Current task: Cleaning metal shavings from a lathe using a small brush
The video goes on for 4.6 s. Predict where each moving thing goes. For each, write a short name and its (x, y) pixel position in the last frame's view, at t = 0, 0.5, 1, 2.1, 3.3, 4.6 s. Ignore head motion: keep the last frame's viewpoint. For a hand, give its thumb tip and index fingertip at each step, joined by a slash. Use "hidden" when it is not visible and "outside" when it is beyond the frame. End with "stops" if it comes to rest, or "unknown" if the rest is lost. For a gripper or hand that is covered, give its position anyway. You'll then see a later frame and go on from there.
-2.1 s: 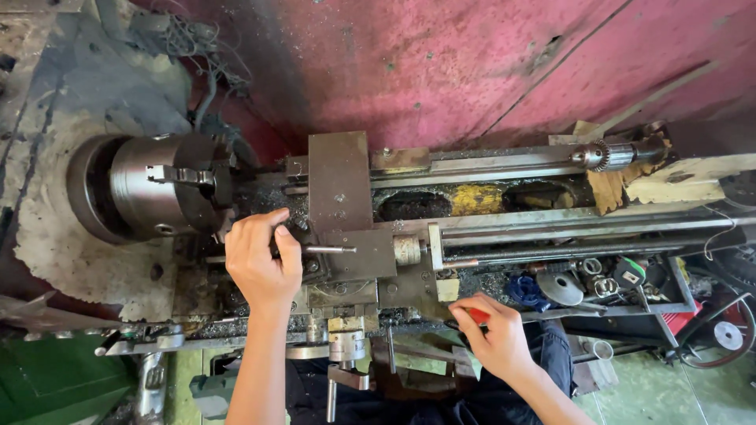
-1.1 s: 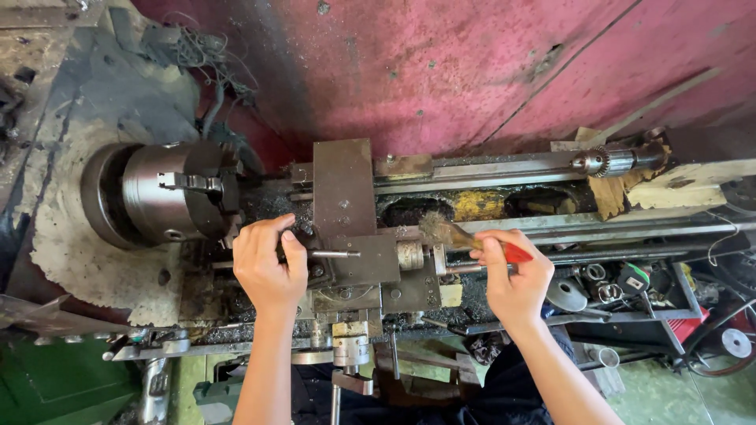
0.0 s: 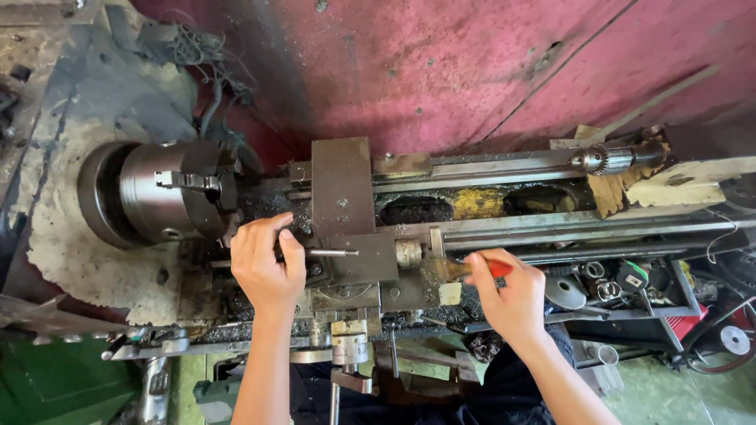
small red-handled paintbrush: (463, 269) (460, 261) (464, 237) (463, 255) (446, 228) (420, 245)
right hand: (475, 257)/(468, 265) (475, 256)/(467, 260) (475, 236)/(469, 236) (475, 253)/(469, 258) (456, 218)/(451, 221) (423, 240)/(424, 237)

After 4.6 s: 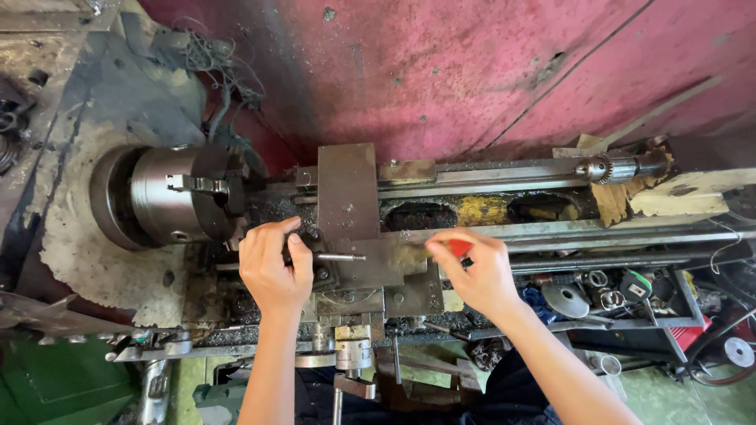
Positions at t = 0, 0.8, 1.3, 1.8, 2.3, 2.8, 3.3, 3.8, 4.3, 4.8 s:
small red-handled paintbrush: (428, 251) (424, 259) (419, 266) (425, 256) (424, 259) (427, 246) (424, 252) (421, 254) (416, 262) (419, 260)
right hand: (431, 247)/(432, 244) (433, 255)/(426, 258) (424, 259)/(417, 261) (432, 246)/(427, 249) (427, 248)/(424, 250) (433, 241)/(431, 239) (431, 244)/(424, 246) (426, 246)/(424, 246) (422, 253)/(418, 252) (422, 249)/(419, 252)

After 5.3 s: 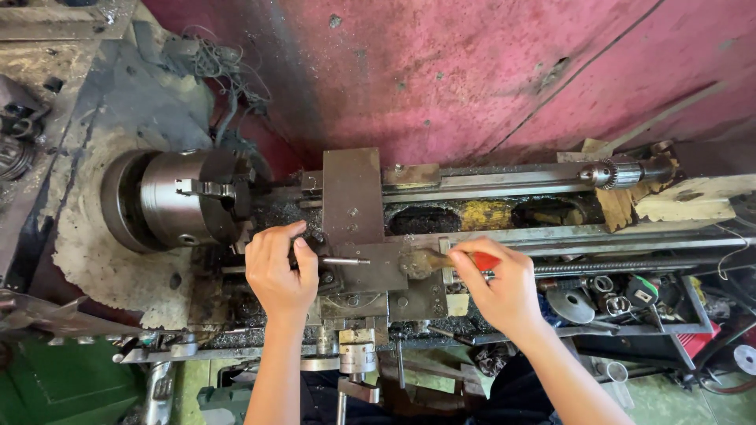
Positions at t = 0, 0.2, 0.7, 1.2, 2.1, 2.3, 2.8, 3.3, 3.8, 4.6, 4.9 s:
small red-handled paintbrush: (446, 261) (445, 280) (440, 291) (445, 282) (439, 243) (439, 253) (438, 247) (432, 254) (424, 266) (380, 238) (385, 251)
right hand: (456, 254)/(453, 257) (451, 276)/(448, 277) (431, 292)/(431, 291) (448, 279)/(446, 279) (445, 247)/(439, 244) (449, 254)/(446, 250) (444, 249)/(441, 246) (439, 257)/(436, 252) (427, 257)/(422, 260) (382, 240)/(377, 235) (396, 234)/(389, 240)

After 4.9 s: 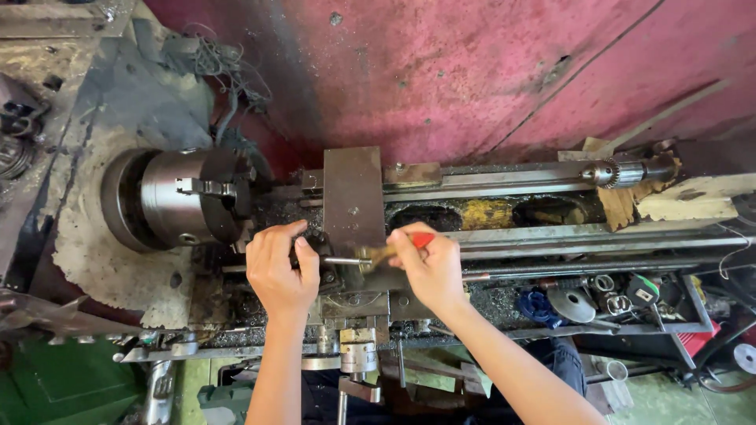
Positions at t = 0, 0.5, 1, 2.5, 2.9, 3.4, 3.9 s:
small red-handled paintbrush: (386, 251) (393, 245) (394, 253) (403, 294) (348, 237) (328, 214) (358, 201)
left hand: (299, 238)/(305, 231) (299, 237)/(305, 228) (298, 237)/(305, 229) (295, 265)/(291, 231) (294, 280)/(283, 237) (301, 279)/(263, 212) (301, 281)/(263, 214)
right hand: (397, 234)/(390, 240) (411, 230)/(399, 237) (396, 234)/(391, 247) (425, 292)/(413, 290) (354, 225)/(353, 229) (327, 205)/(329, 204) (362, 184)/(358, 190)

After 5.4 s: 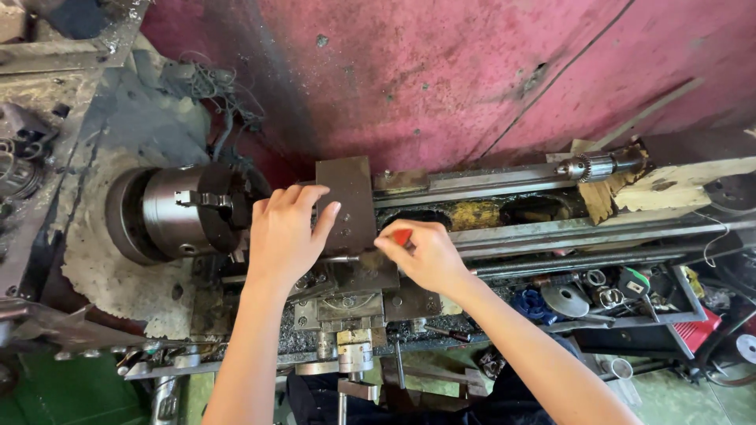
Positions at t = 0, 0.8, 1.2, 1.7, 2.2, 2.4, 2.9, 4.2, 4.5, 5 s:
small red-handled paintbrush: (387, 246) (393, 250) (392, 254) (413, 248) (421, 236) (419, 237) (403, 250) (379, 244) (392, 208) (394, 201)
left hand: (335, 210)/(326, 196) (336, 210)/(332, 196) (343, 214)/(338, 203) stops
right hand: (382, 242)/(378, 245) (390, 245)/(386, 248) (392, 244)/(389, 248) (412, 235)/(409, 241) (421, 229)/(421, 228) (424, 230)/(423, 231) (404, 241)/(404, 243) (378, 238)/(375, 239) (398, 200)/(396, 201) (389, 198)/(396, 201)

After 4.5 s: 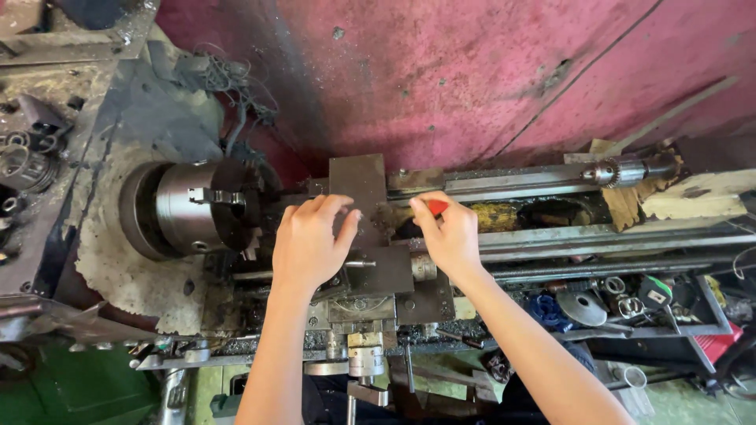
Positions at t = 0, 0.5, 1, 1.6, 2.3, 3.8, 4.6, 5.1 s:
small red-handled paintbrush: (409, 211) (410, 203) (420, 199) (423, 201) (415, 204) (450, 220) (450, 224) (455, 225)
right hand: (415, 203)/(412, 204) (405, 200)/(412, 203) (415, 192)/(419, 196) (417, 196)/(422, 200) (410, 201)/(416, 201) (455, 206)/(456, 213) (460, 209)/(458, 219) (471, 208)/(464, 214)

